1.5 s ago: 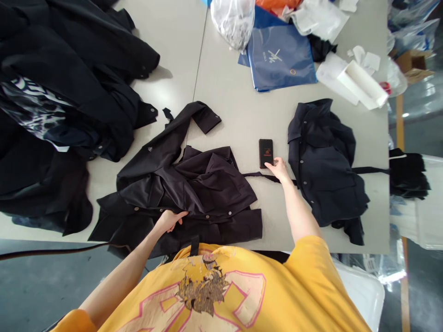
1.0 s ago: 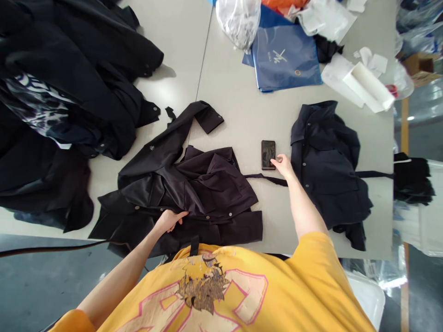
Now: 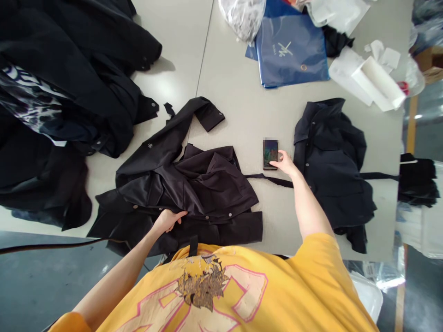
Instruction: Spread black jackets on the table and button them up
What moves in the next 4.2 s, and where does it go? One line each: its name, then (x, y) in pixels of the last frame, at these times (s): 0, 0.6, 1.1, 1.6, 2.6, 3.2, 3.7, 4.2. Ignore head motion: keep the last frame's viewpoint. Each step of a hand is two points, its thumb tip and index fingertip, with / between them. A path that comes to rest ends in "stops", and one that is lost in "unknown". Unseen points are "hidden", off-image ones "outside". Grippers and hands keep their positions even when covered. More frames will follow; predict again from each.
right hand: (270, 163)/(277, 152) (272, 154)/(277, 150) (271, 155)/(277, 147) (270, 154)/(277, 147) (271, 156)/(278, 148) (271, 154)/(278, 147) stops

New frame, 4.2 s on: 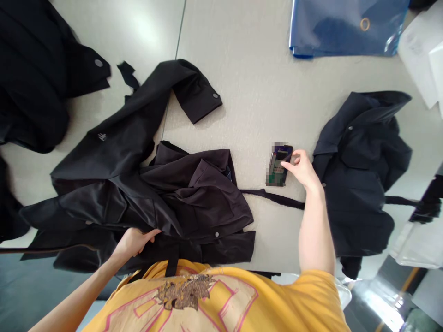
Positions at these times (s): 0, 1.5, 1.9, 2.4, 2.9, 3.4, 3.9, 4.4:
black smartphone: (279, 165) (279, 164) (285, 168) (122, 311) (14, 328) (86, 306) (113, 270) hidden
purplish-black jacket with snap buttons: (156, 201) (161, 207) (161, 213) (150, 225) stops
left hand: (163, 229)/(151, 243) (162, 229)/(151, 243) (160, 231)/(149, 245) outside/(54, 327) outside/(19, 324) (71, 321)/(82, 308) (110, 282)/(120, 273) (122, 270)/(131, 265)
right hand: (281, 162)/(291, 157) (269, 166)/(290, 164) (272, 170)/(290, 168) (114, 330)/outside outside outside outside outside

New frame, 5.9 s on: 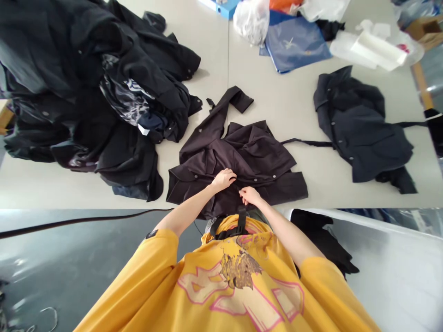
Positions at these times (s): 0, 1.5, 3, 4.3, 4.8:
left hand: (235, 179)/(235, 178) (217, 246)/(217, 241) (189, 283)/(188, 285) (233, 181)/(236, 179) (233, 178)/(235, 178)
right hand: (240, 192)/(241, 198) (235, 180)/(240, 190) (259, 236)/(265, 249) (241, 188)/(240, 194) (242, 191)/(240, 196)

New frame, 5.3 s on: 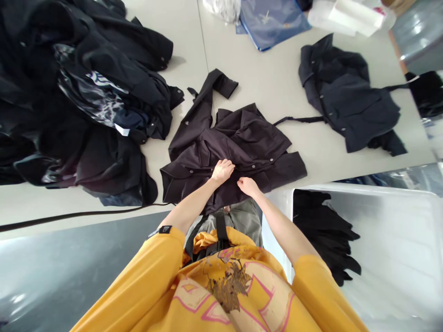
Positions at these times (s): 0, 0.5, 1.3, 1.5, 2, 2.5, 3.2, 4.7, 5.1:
left hand: (233, 167)/(234, 168) (229, 176)/(235, 170) (234, 160)/(240, 158) (244, 156)/(247, 158) (243, 157)/(246, 158) (243, 159)/(247, 158) (242, 160)/(245, 159) (209, 164)/(213, 162) (209, 173)/(213, 173)
right hand: (239, 182)/(238, 186) (235, 170)/(235, 181) (232, 169)/(234, 179) stops

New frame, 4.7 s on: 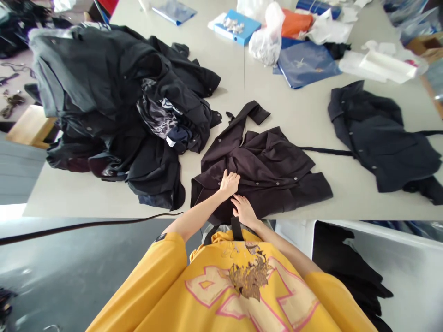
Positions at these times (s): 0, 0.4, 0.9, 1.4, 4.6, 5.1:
left hand: (236, 181)/(240, 180) (235, 190)/(239, 190) (237, 189)/(239, 188) (233, 195)/(240, 189) (250, 177)/(250, 181) (249, 178)/(250, 182)

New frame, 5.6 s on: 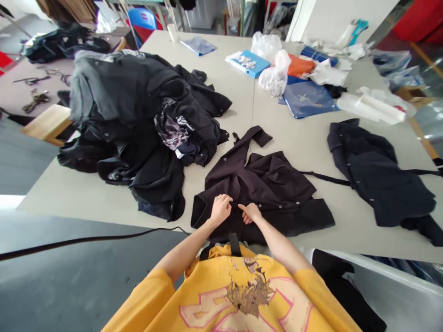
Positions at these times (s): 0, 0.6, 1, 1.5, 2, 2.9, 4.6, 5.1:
left hand: (227, 203)/(232, 202) (223, 204)/(226, 202) (224, 202)/(226, 202) (224, 215)/(225, 215) (222, 217)/(226, 217) (220, 226)/(226, 216) (231, 198)/(234, 200) (232, 198)/(235, 201)
right hand: (240, 204)/(243, 215) (227, 226)/(223, 219) (230, 234)/(225, 226) (232, 235)/(226, 233) (232, 234)/(226, 231) (224, 213)/(228, 225) (218, 214)/(221, 218) unknown

